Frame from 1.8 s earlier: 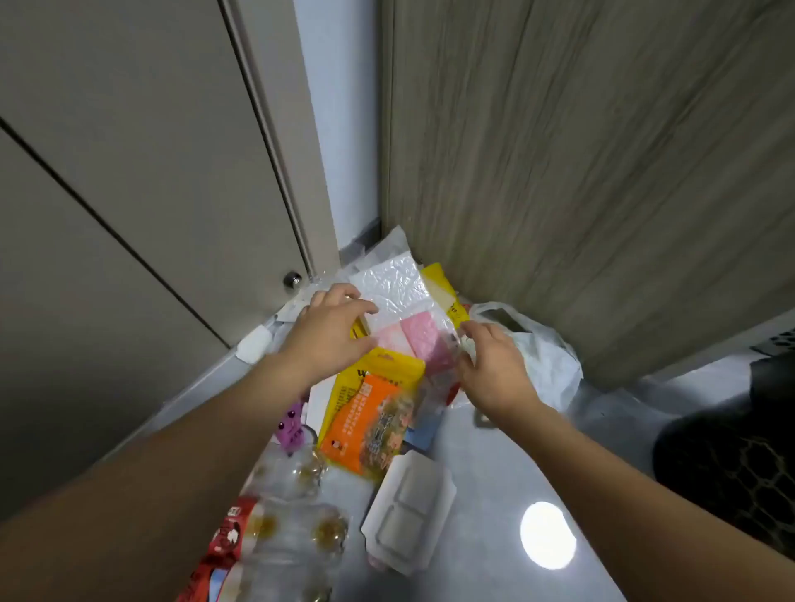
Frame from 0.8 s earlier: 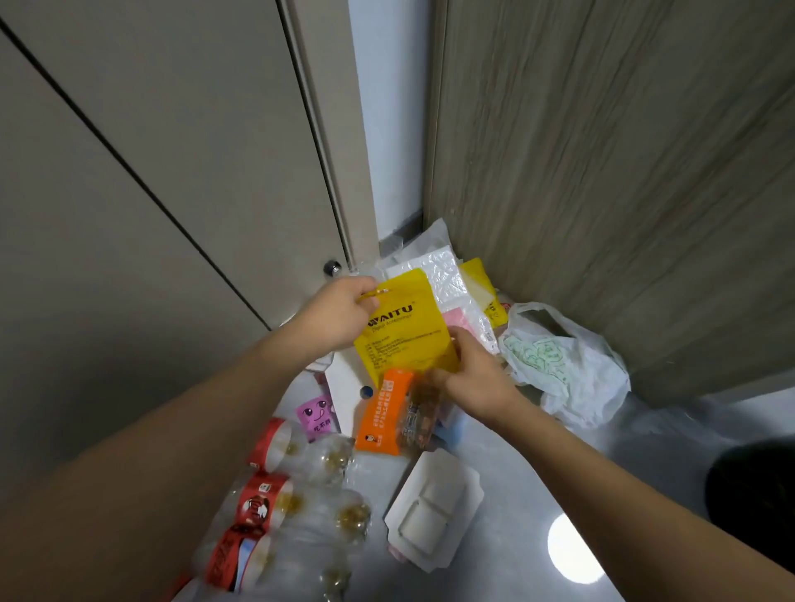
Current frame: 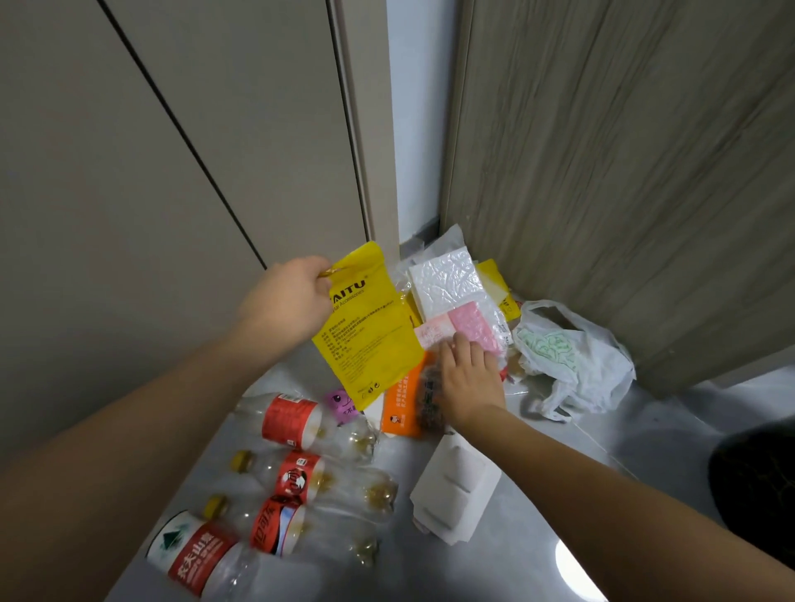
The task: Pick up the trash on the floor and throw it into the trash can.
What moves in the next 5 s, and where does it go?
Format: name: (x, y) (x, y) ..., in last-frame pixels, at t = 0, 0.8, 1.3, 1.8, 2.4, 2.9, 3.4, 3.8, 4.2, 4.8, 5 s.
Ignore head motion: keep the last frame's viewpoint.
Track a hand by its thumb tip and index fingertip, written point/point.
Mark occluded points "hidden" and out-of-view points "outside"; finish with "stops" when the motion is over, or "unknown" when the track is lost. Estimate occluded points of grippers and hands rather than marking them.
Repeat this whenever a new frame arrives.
yellow WAITU pouch: (366, 325) (531, 178) outside outside outside outside stops
orange snack packet: (412, 397) (573, 364) outside outside hidden hidden hidden hidden hidden hidden hidden
white card with a hole: (374, 411) (374, 411) (374, 411) (374, 411) (374, 411) (374, 411) (374, 411) (374, 411) (408, 403) (410, 392) (413, 386)
white plastic tray: (455, 488) (455, 488) (455, 488) (455, 488) (455, 488) (455, 488) (455, 488) (455, 488) (446, 487) (464, 458) (480, 463)
left hand: (323, 277)/(324, 289) (471, 128)/(470, 141) outside outside outside outside (464, 334)/(450, 332) (361, 381)/(353, 366) (398, 391)/(365, 359) (397, 364)/(399, 357) (391, 362)/(384, 364)
right hand: (444, 388)/(446, 340) (634, 328)/(626, 343) outside outside outside outside (568, 400)/(556, 372) (440, 441)/(443, 412) (455, 468)/(484, 432) (474, 452)/(496, 427) (483, 454)/(495, 429)

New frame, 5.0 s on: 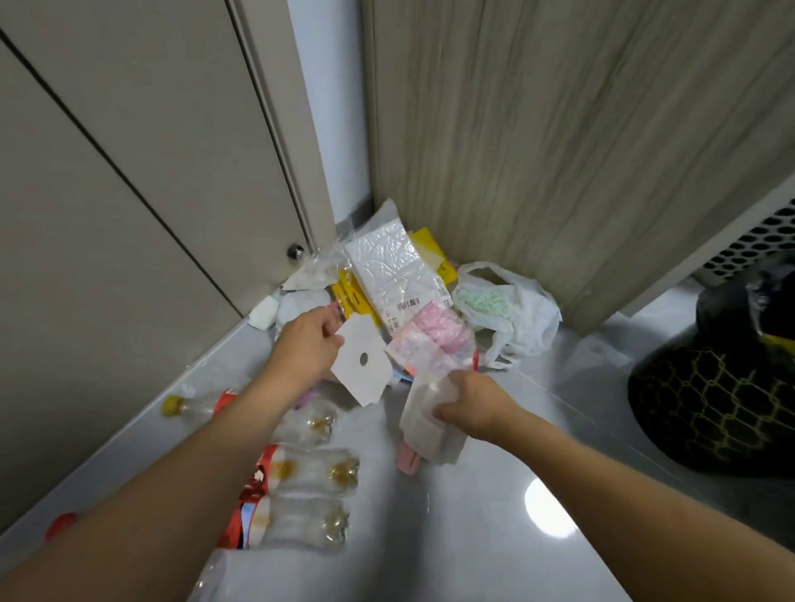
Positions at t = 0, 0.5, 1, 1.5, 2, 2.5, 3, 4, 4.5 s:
white card with a hole: (363, 359) (359, 387) (503, 280) outside outside outside stops
white plastic tray: (434, 418) (455, 404) (612, 330) outside outside hidden hidden hidden hidden
pink wrapper strip: (409, 459) (409, 459) (409, 459) (409, 459) (409, 459) (409, 459) (409, 459) (549, 434) (541, 434)
small crumpled white tissue: hidden hidden (432, 409) (432, 409) (432, 409) (432, 409) (432, 409) (434, 411) (535, 377)
left hand: (336, 336)/(329, 339) (336, 374)/(359, 382) (485, 238)/(507, 247) outside outside outside (453, 322)/(450, 322) (424, 412)/(439, 404) (437, 413)/(425, 421)
right hand: (434, 407)/(444, 385) (458, 398)/(464, 381) (615, 317)/(622, 304) outside outside outside (521, 355)/(506, 329) (544, 429)/(551, 432) (514, 433)/(560, 436)

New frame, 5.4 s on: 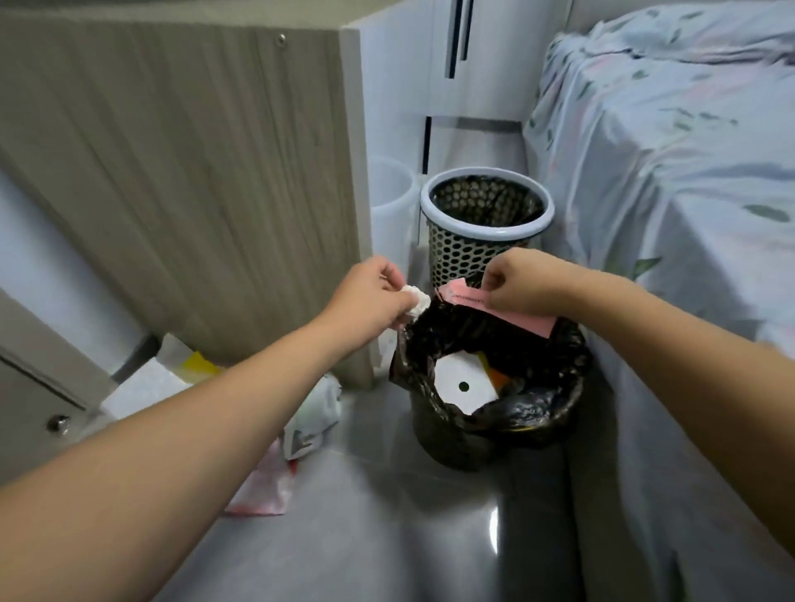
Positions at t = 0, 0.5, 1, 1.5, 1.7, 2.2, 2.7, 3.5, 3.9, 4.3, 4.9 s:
pink wrapper strip: (497, 307) (471, 407) hidden hidden hidden hidden hidden hidden hidden hidden hidden
pink and red plastic bag: (265, 484) (265, 484) (265, 484) (236, 469) (241, 474) (224, 463) (248, 409) (493, 373) (493, 373) hidden hidden
white padded packet: (143, 390) (143, 390) (143, 390) (143, 390) (143, 390) (151, 398) (164, 345) (439, 269) (485, 358) (469, 362) (469, 362)
left hand: (407, 301)/(399, 290) (413, 320)/(414, 321) (227, 403)/(225, 401) (120, 512)/(120, 509) (125, 489)/(126, 482) (170, 455)/(173, 415) (115, 340)/(118, 331) (402, 236)/(407, 237) (449, 310)/(450, 308) (379, 321)/(384, 309) (114, 441)/(125, 417)
right hand: (486, 295)/(482, 301) (482, 334)/(481, 332) (294, 398)/(290, 383) (225, 516)/(249, 453) (252, 508)/(258, 456) (240, 459)/(250, 464) (277, 389)/(282, 395) (504, 331)/(501, 319) (516, 338)/(517, 322) (439, 344)/(428, 316) (171, 458)/(179, 434)

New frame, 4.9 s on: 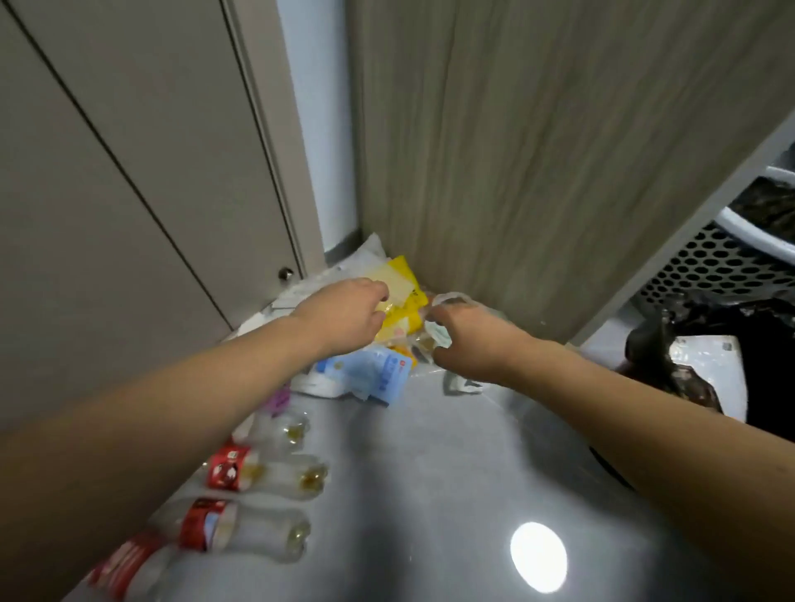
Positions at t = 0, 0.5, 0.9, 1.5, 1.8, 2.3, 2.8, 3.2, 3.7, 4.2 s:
red-capped water bottle: (127, 565) (127, 565) (127, 565) (80, 539) (80, 465) (340, 321) (752, 303) outside outside (746, 237)
yellow-capped cola bottle: (263, 428) (263, 428) (250, 419) (276, 428) (294, 393) (502, 335) (710, 334) outside outside outside
left hand: (381, 308)/(384, 291) (161, 412)/(160, 392) (40, 496)/outside (23, 460)/(40, 475) (85, 348)/(83, 366) (385, 183)/(372, 200) outside outside outside (783, 193)/(774, 198)
right hand: (432, 345)/(432, 327) (271, 423)/(274, 396) (174, 423)/(180, 393) (175, 409)/(175, 391) (164, 341)/(182, 335) (450, 242)/(473, 238) outside outside outside outside

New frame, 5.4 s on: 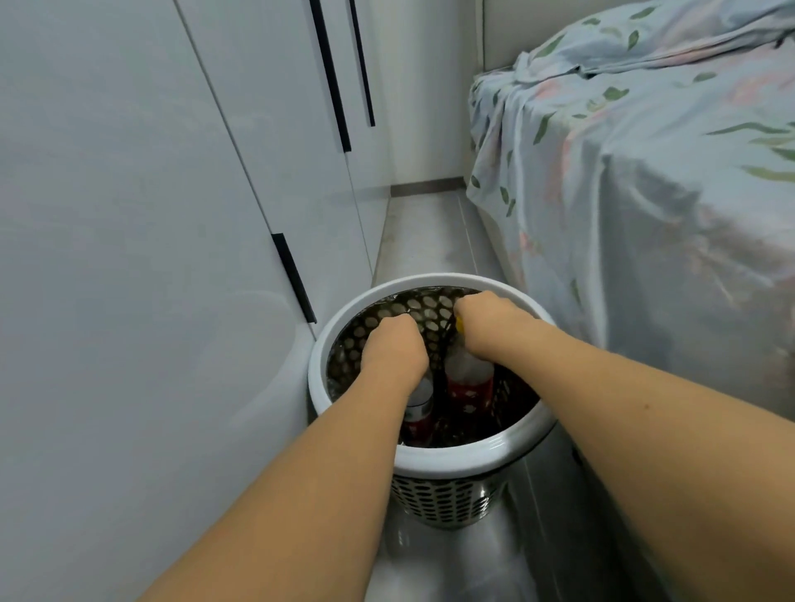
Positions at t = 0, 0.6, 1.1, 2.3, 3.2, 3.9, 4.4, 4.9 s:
red-capped water bottle: (419, 403) (409, 400) (400, 390) stops
left hand: (406, 347)/(410, 345) (390, 342)/(384, 341) (336, 390)/(308, 331) unknown
right hand: (476, 332)/(464, 330) (453, 358)/(454, 322) (440, 406)/(436, 311) unknown

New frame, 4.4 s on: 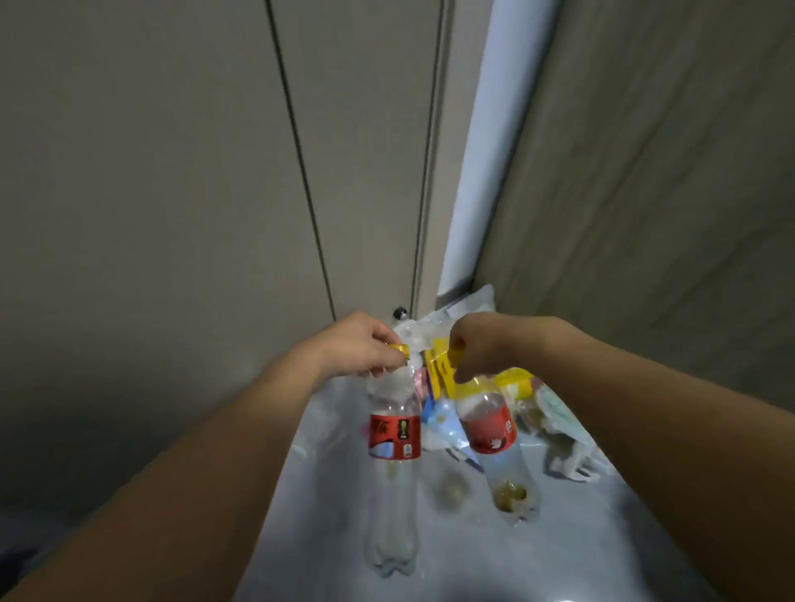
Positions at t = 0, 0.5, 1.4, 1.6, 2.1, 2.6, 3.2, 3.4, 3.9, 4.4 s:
yellow-capped cola bottle with cartoon label: (491, 431) outside outside outside outside outside outside outside stops
yellow-capped cola bottle with blue-patched label: (394, 444) (767, 461) outside outside outside outside outside outside stops
left hand: (400, 363)/(403, 361) outside outside outside outside outside outside outside outside (720, 429)/(690, 397)
right hand: (456, 378)/(464, 367) outside outside outside outside outside outside outside outside outside/(770, 414)

